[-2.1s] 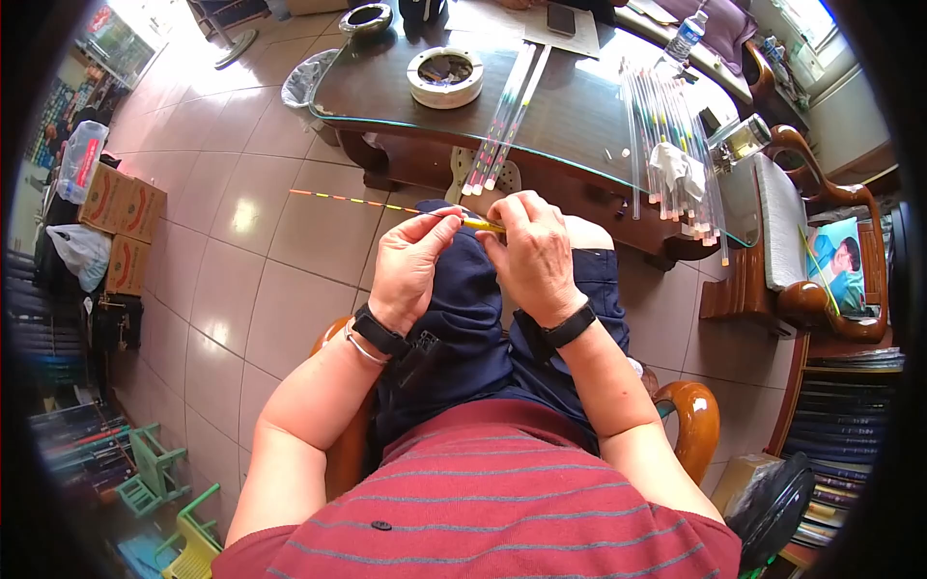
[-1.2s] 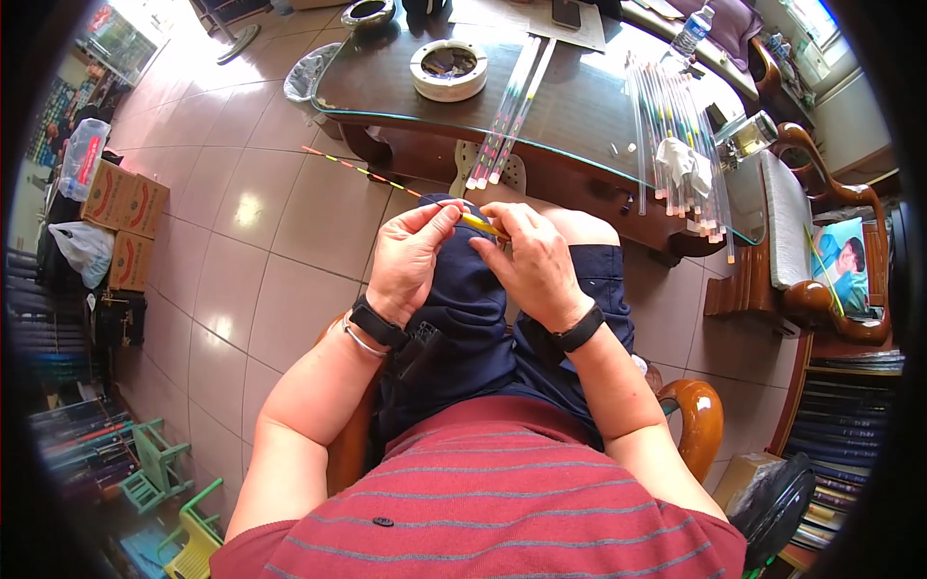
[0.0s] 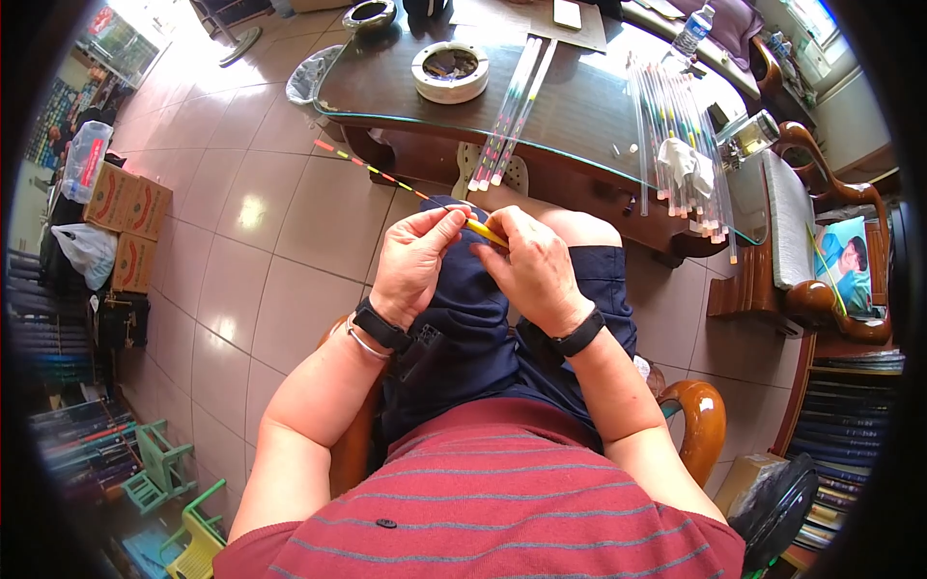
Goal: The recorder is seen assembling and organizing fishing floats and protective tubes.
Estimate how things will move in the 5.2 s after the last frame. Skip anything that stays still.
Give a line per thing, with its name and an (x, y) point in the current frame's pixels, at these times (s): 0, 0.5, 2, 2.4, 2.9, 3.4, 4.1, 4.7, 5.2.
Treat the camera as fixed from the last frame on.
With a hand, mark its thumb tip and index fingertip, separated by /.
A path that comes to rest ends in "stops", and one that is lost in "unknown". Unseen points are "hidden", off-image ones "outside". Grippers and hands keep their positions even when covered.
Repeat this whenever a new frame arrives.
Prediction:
fishing float with amber-yellow body: (481, 229) (476, 225) (641, 184) (648, 201) (670, 203) (558, 234) (685, 176) (575, 195) (500, 234)
clear protective tube: (640, 138) (640, 138) (640, 138) (642, 129) (586, 100) (459, 267) (441, 261) stops
right hand: (484, 236)/(496, 234) (481, 241)/(495, 232) (627, 186)/(634, 186) (634, 198)/(647, 208) (652, 193)/(654, 198) (530, 246)/(544, 245) (740, 155)/(711, 173) (601, 163)/(556, 156) (656, 170)/(610, 150)

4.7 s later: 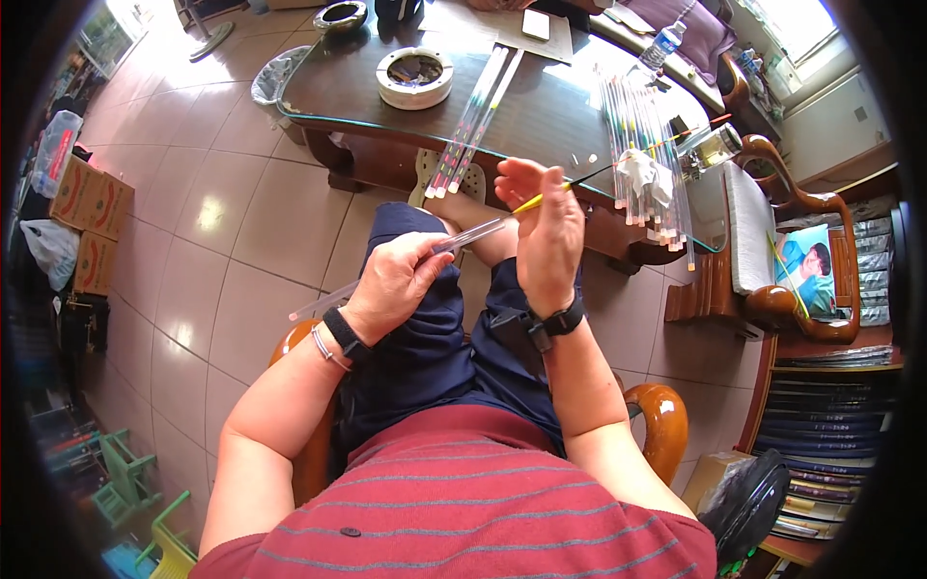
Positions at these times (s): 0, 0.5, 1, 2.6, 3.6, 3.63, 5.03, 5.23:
fishing float with amber-yellow body: (533, 203) (457, 240) (453, 236) (373, 281) (343, 290) stops
small pale tube cap: (592, 158) (592, 158) hidden (477, 150) (505, 217) (508, 217) (500, 232) (502, 233)
right hand: (561, 171)/(516, 164) (616, 179)/(570, 159) (604, 167)/(598, 152) (488, 158)/(478, 147) (515, 214)/(508, 202) (516, 214)/(509, 201) (515, 222)/(483, 225) (514, 224)/(485, 227)

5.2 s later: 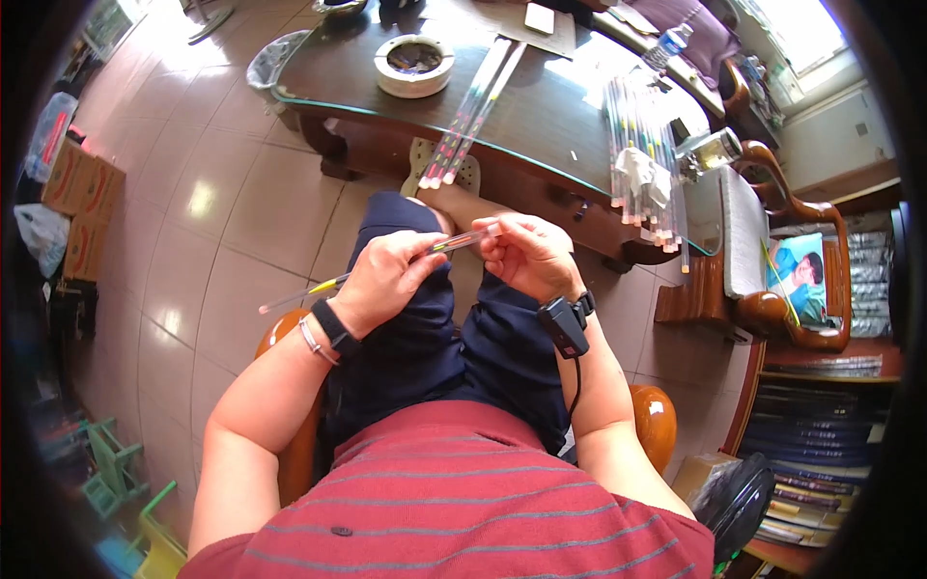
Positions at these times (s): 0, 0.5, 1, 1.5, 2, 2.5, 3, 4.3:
fishing float with amber-yellow body: (324, 285) (359, 231) (616, 115) (606, 110) (603, 104) (603, 104) (603, 104) hidden
clear protective tube: (381, 265) (427, 229) (617, 141) (605, 133) (604, 129) (604, 129) (604, 129) hidden
clear protective tube with pink end: (487, 111) (487, 111) (487, 111) (487, 111) (487, 111) (487, 111) (482, 107) (367, 266)
lime-yellow float body: (494, 97) (494, 97) (494, 97) (494, 97) (494, 97) (494, 97) (489, 96) (328, 270)
red and green striped float antenna: (462, 153) (462, 153) (462, 153) (462, 153) (462, 153) (462, 153) (461, 145) (438, 251)
left hand: (440, 260)/(445, 243) (429, 255)/(432, 205) (429, 251)/(435, 208) (428, 256)/(436, 225) (432, 260)/(439, 235) (434, 258)/(440, 234) (434, 256)/(440, 232) (439, 260)/(445, 242)
right hand: (506, 219)/(476, 222) (550, 230)/(541, 224) (616, 229)/(613, 228) (603, 198)/(598, 198) (605, 196)/(600, 198) (521, 167)/(515, 173) (449, 159)/(448, 175) (485, 235)/(485, 260)

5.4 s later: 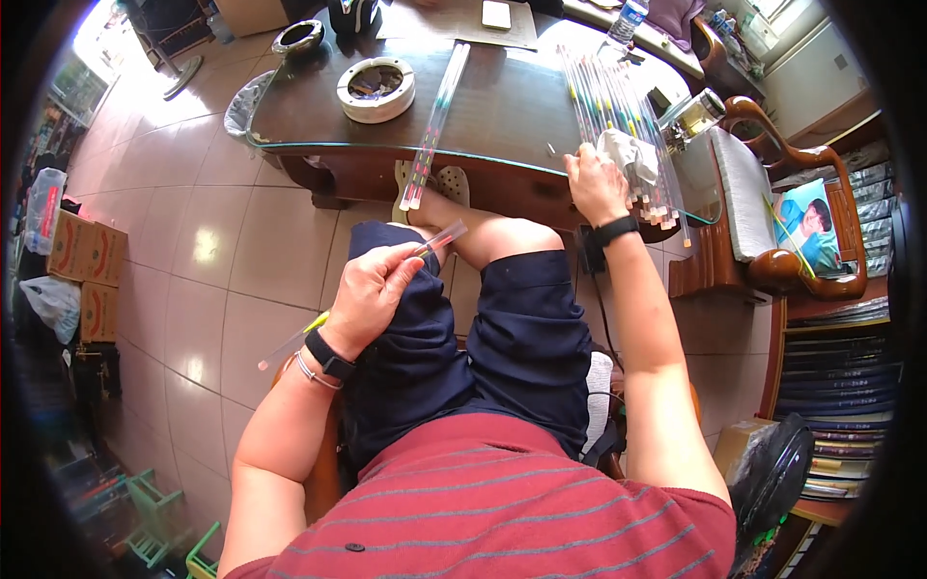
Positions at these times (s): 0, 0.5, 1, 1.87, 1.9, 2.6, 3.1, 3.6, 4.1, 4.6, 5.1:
clear protective tube with pink end: (362, 292) (339, 291) (297, 304) (305, 289) (306, 288) (314, 282) (339, 268) (553, 67) (592, 120) (573, 116) (540, 131)
lime-yellow float body: (317, 323) (293, 314) (264, 311) (485, 229) (497, 227) (676, 221) (524, 272) (652, 199) (626, 197) (606, 191) (570, 186)
red and green striped float antenna: (423, 250) (416, 253) (404, 270) (561, 211) (568, 213) (712, 164) (450, 141) hidden hidden hidden (510, 88)
left hand: (419, 262)/(421, 247) (412, 267)/(409, 250) (407, 280)/(406, 255) (396, 265)/(403, 237) (398, 265)/(404, 237) (412, 273)/(423, 245) (422, 298)/(450, 272) (411, 277)/(430, 245) (424, 284)/(439, 256) unknown
right hand: (570, 157)/(583, 160) (569, 158)/(579, 153) (461, 243)/(444, 251) (615, 196)/(609, 189) (631, 197)/(623, 191) (683, 194)/(673, 184) (488, 287)/(484, 284) (631, 206)/(613, 213) (612, 194)/(600, 202) (590, 190)/(584, 201) (578, 204)/(569, 199)

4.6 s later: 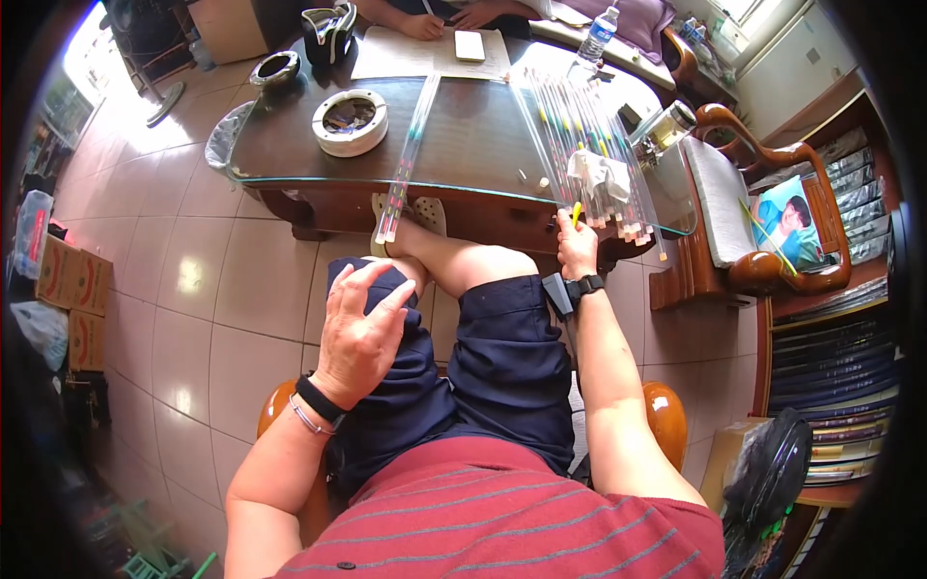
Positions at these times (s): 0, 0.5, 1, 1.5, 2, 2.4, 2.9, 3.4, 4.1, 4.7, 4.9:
clear protective tube with pink end: (539, 142) (498, 166) stops
lime-yellow float body: (577, 213) (530, 216) (372, 298) (354, 309) (355, 307) (354, 309) (356, 310) (356, 308) (355, 308) (363, 306) (366, 303)
red and green striped float antenna: hidden (477, 120) (282, 217) (305, 189) (315, 189) (310, 192) (305, 196) (312, 191) (309, 196) stops
right hand: (562, 212)/(556, 223) (546, 230)/(537, 225) (414, 297)/(405, 309) (398, 303)/(382, 328) (395, 306)/(380, 327) (390, 312)/(378, 333) (392, 311)/(380, 331) stops

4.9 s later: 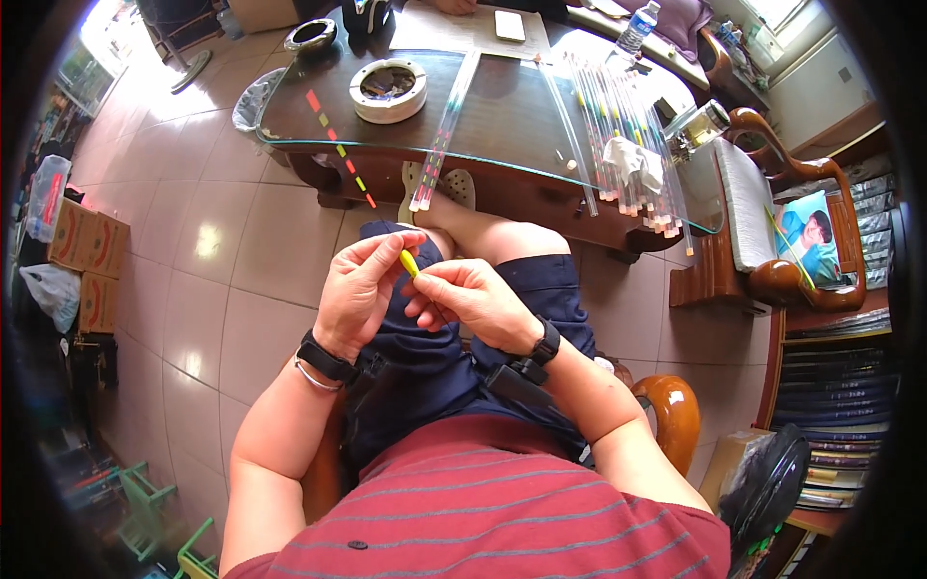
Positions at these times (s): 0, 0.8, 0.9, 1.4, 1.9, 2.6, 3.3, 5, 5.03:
lime-yellow float body: (408, 262) (543, 107) (541, 101) (570, 93) (506, 108) (494, 114) stops
red and green striped float antenna: (345, 155) (344, 167) (345, 166) (349, 167) (341, 170) (325, 190) (327, 192) (325, 167) (325, 164)
tiny silver float battery: (559, 155) hidden hidden hidden hidden hidden (405, 227) (385, 234) (385, 235)
left hand: (395, 239)/(409, 236) (387, 238)/(399, 237) (386, 239)/(399, 238) (388, 240)/(400, 239) (389, 241)/(400, 235) (383, 233)/(392, 225) (375, 226)/(391, 218) (363, 217)/(383, 214) (363, 218)/(384, 215)
right hand: (424, 276)/(407, 291) (536, 118)/(533, 132) (536, 113)/(533, 125) (566, 100)/(557, 108) (519, 121)/(526, 119) (563, 152)/(563, 147) (421, 247)/(415, 238) (396, 243)/(387, 234) (396, 243)/(386, 235)

